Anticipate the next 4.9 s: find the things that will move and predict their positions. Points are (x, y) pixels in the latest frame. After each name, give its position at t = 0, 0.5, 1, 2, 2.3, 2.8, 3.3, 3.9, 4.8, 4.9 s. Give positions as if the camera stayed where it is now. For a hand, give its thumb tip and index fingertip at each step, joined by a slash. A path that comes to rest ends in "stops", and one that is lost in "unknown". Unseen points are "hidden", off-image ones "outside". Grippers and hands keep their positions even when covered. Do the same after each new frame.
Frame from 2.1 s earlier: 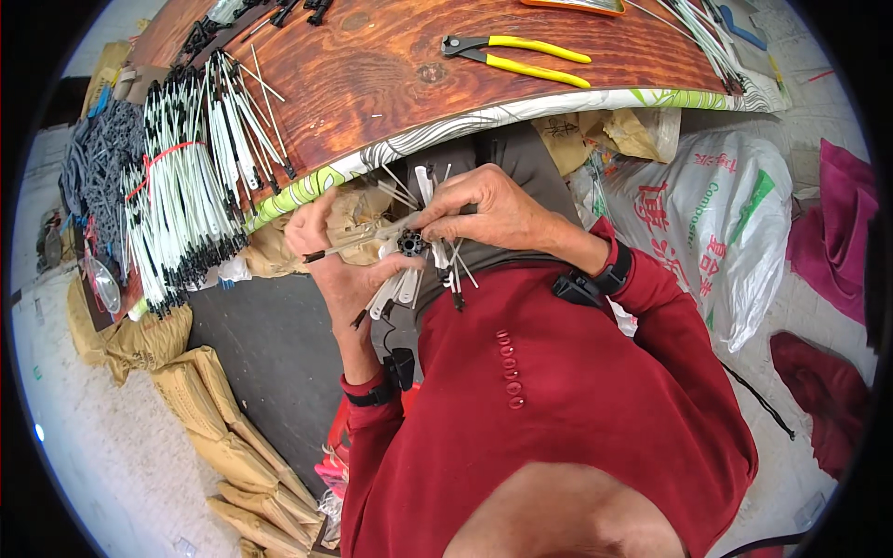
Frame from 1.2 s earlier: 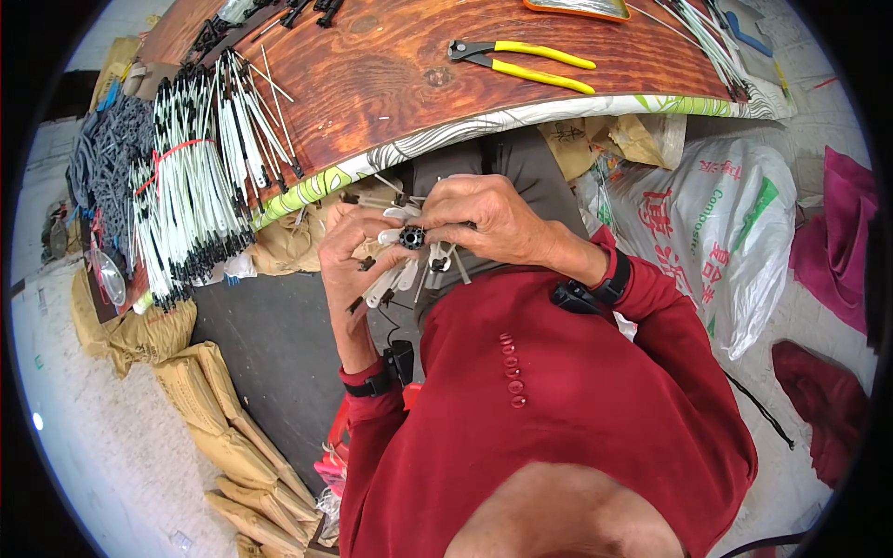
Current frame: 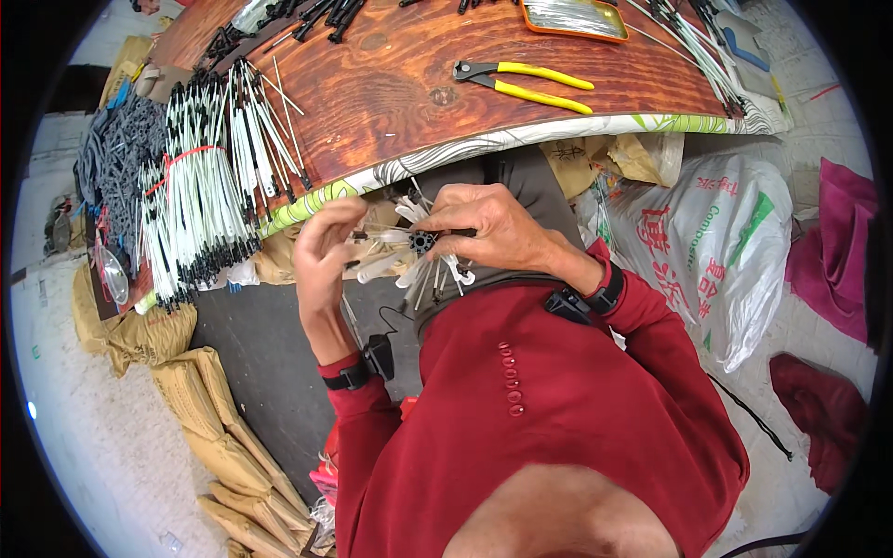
white umbrella rib assembly with black hub: (421, 244) (409, 241) (411, 236) (428, 235) (429, 235) (428, 242) (424, 238) (431, 246) (441, 244) (441, 243)
yellow-handled pliers: (520, 80) (520, 80) (520, 80) (520, 80) (520, 80) (520, 80) (520, 80) (522, 228) stops
left hand: (381, 259)/(364, 222) (417, 270)/(399, 249) (423, 246)/(409, 222) (440, 241)/(434, 223) (445, 241)/(437, 222) (445, 249)/(439, 231) (443, 242)/(435, 228) (448, 248)/(439, 233) (458, 248)/(449, 230) (458, 247)/(449, 229)
right hand: (433, 258)/(418, 230) (427, 248)/(419, 222) (429, 241)/(418, 218) (451, 241)/(452, 223) (450, 232)/(456, 220) (452, 227)/(470, 233) (516, 143)/(518, 128) (536, 242)/(541, 226) (553, 235)/(519, 231) (552, 235)/(517, 233)

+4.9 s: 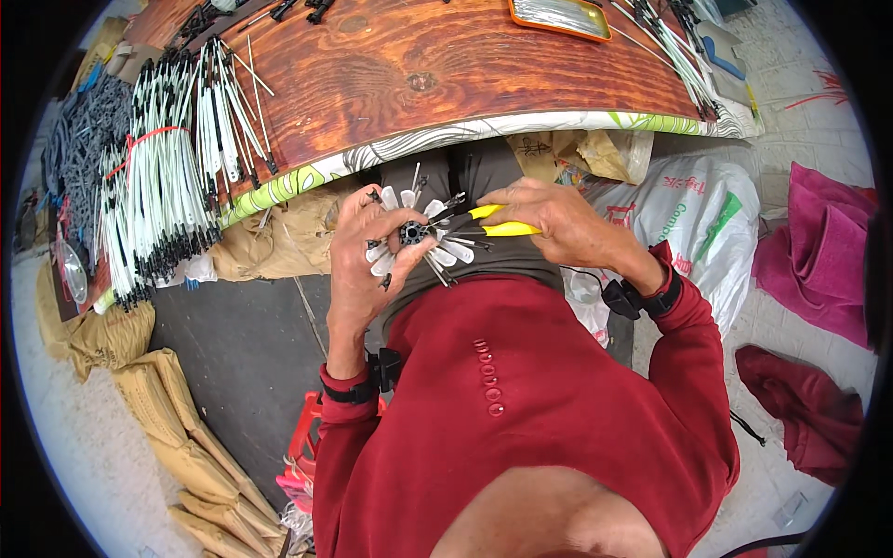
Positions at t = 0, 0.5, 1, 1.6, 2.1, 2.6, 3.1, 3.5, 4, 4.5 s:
white umbrella rib assembly with black hub: (413, 234) (420, 239) (434, 227) (420, 212) (400, 217) (388, 234) (397, 249) (412, 240) (410, 248) (402, 243)
yellow-handled pliers: (491, 220) (495, 227) (502, 233) (479, 233) (467, 234) (460, 227) (475, 260) (493, 268) (494, 259) (484, 233)
left hand: (430, 239)/(422, 221) (434, 243)/(427, 223) (428, 228)/(424, 216) (415, 233)/(398, 207) (407, 239)/(405, 218) (408, 252)/(400, 226) (413, 263)/(413, 233) (422, 253)/(426, 230) (421, 260)/(430, 233) (417, 257)/(420, 223)
right hand: (525, 229)/(489, 226) (529, 232)/(495, 228) (500, 244)/(511, 218) (471, 236)/(470, 227) (454, 243)/(457, 229) (457, 247)/(467, 232) (469, 262)/(496, 290) (480, 250)/(506, 292) (511, 295)/(515, 276) (500, 249)/(500, 216)

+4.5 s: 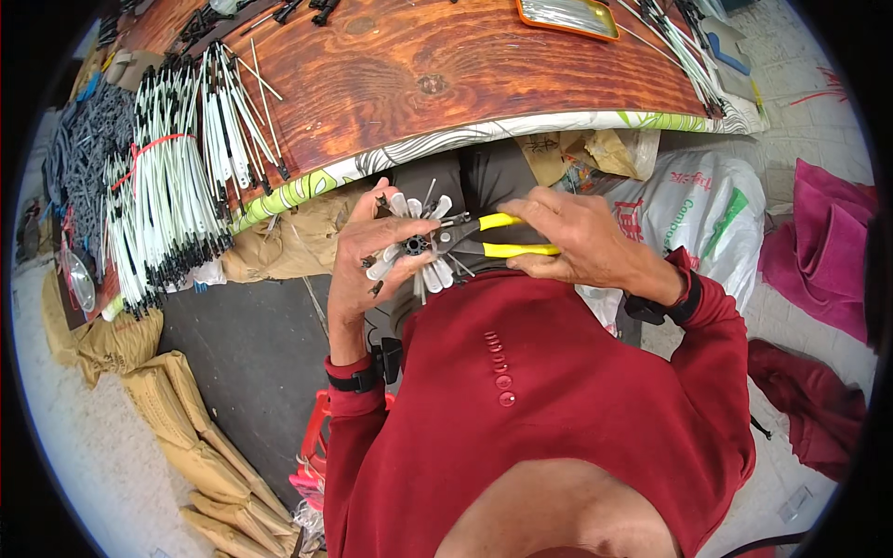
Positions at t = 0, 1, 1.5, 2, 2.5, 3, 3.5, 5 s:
white umbrella rib assembly with black hub: (416, 246) (414, 242) (417, 241) (418, 245) (418, 241) (422, 245) (404, 229) (321, 110)
yellow-handled pliers: (500, 236) (496, 244) (499, 244) (493, 236) (495, 234) (496, 233) (478, 229) (547, 63)
left hand: (431, 259)/(434, 225) (425, 258)/(428, 220) (431, 266)/(437, 225) (433, 263)/(437, 227) (433, 256)/(436, 227) (435, 257)/(441, 232) (418, 248)/(417, 218) (356, 176)/(354, 143)
right hand: (513, 250)/(513, 216) (519, 270)/(515, 262) (521, 268)/(509, 274) (521, 243)/(492, 224) (524, 238)/(499, 221) (522, 244)/(510, 218) (505, 229)/(503, 214) (502, 134)/(497, 129)

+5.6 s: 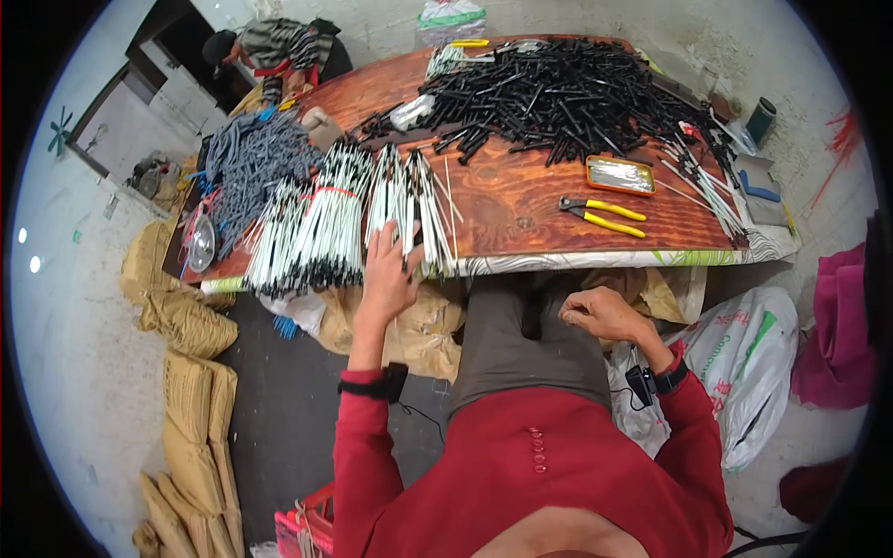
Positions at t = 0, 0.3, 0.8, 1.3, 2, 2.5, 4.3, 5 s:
umbrella rib bundle tied with red string: (336, 212) (336, 212) (336, 212) (336, 212) (336, 212) (336, 212) (316, 194) (652, 128)
left hand: (416, 277)/(423, 248) (418, 284)/(425, 262) (494, 378)/(490, 348) (503, 366)/(519, 357) (454, 394)/(455, 385) (294, 233)/(313, 239) (294, 232)/(321, 224) (325, 241)/(336, 237)
right hand: (567, 317)/(567, 315) (561, 332)/(561, 330) (553, 343)/(564, 342) (567, 347)/(574, 350) (538, 359)/(556, 362) (494, 271)/(509, 277) (312, 235)/(326, 205) (682, 174)/(696, 162)

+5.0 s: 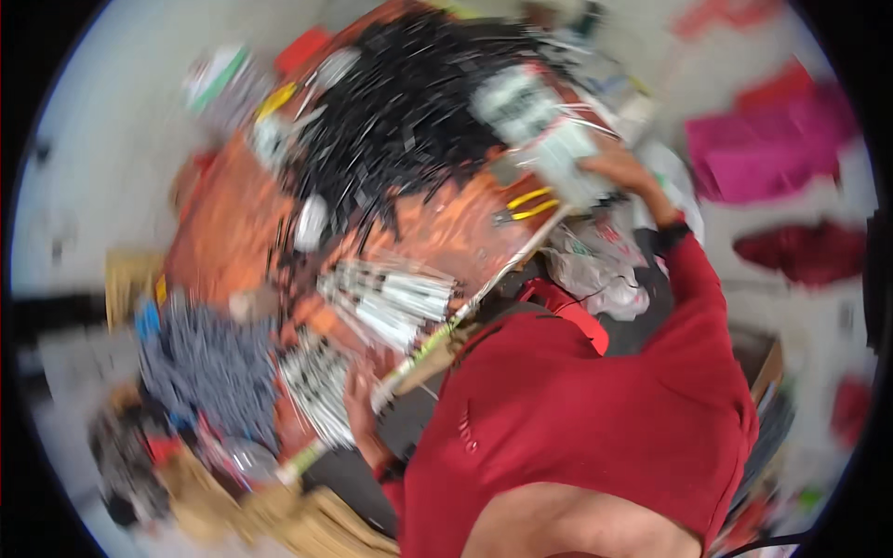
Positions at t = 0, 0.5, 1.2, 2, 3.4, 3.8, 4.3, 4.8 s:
white umbrella rib assembly with black hub: (400, 289) (400, 289) (400, 289) (411, 272) hidden hidden hidden hidden
umbrella rib bundle tied with red string: (547, 135) (580, 111) (572, 112) stops
untied bunch of white umbrella rib assemblies: (321, 389) (321, 389) (343, 371) (371, 353) (375, 344) (371, 342) (373, 353) (328, 336)
left hand: (364, 370)/(353, 355) (339, 381)/(330, 375) (323, 376)/(294, 378) (336, 364)/(329, 357) (343, 375)/(336, 365) (351, 368)/(326, 364) (340, 356)/(346, 348) (361, 365)/(311, 347)
right hand: (585, 166)/(582, 132) (594, 128)/(595, 107) (425, 267)/(418, 234) (422, 279)/(416, 241) (405, 326)/(405, 309) (423, 343)/(411, 312) (354, 350)/(349, 319) (358, 348)/(318, 294)

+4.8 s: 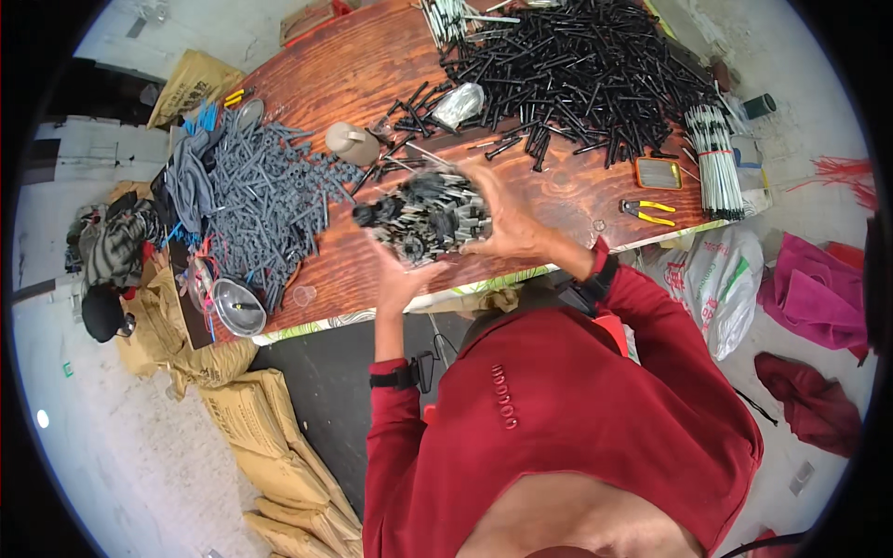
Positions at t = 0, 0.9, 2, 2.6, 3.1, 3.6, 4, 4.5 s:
untied bunch of white umbrella rib assemblies: (430, 218) (422, 197) (456, 240) (451, 227) stops
left hand: (443, 264)/(395, 221) (436, 252)/(388, 213) (466, 248)/(426, 222) (409, 252)/(391, 231) (416, 213)/(422, 206) (431, 196)/(427, 190) (423, 196)/(417, 191) (408, 200)/(400, 195)
right hand: (463, 244)/(461, 167) (456, 249)/(468, 173) (443, 222)/(475, 201) (545, 200)/(541, 185) (771, 185)/(770, 186) (845, 203)/(845, 202) (850, 194)/(848, 200) (834, 206)/(834, 210)

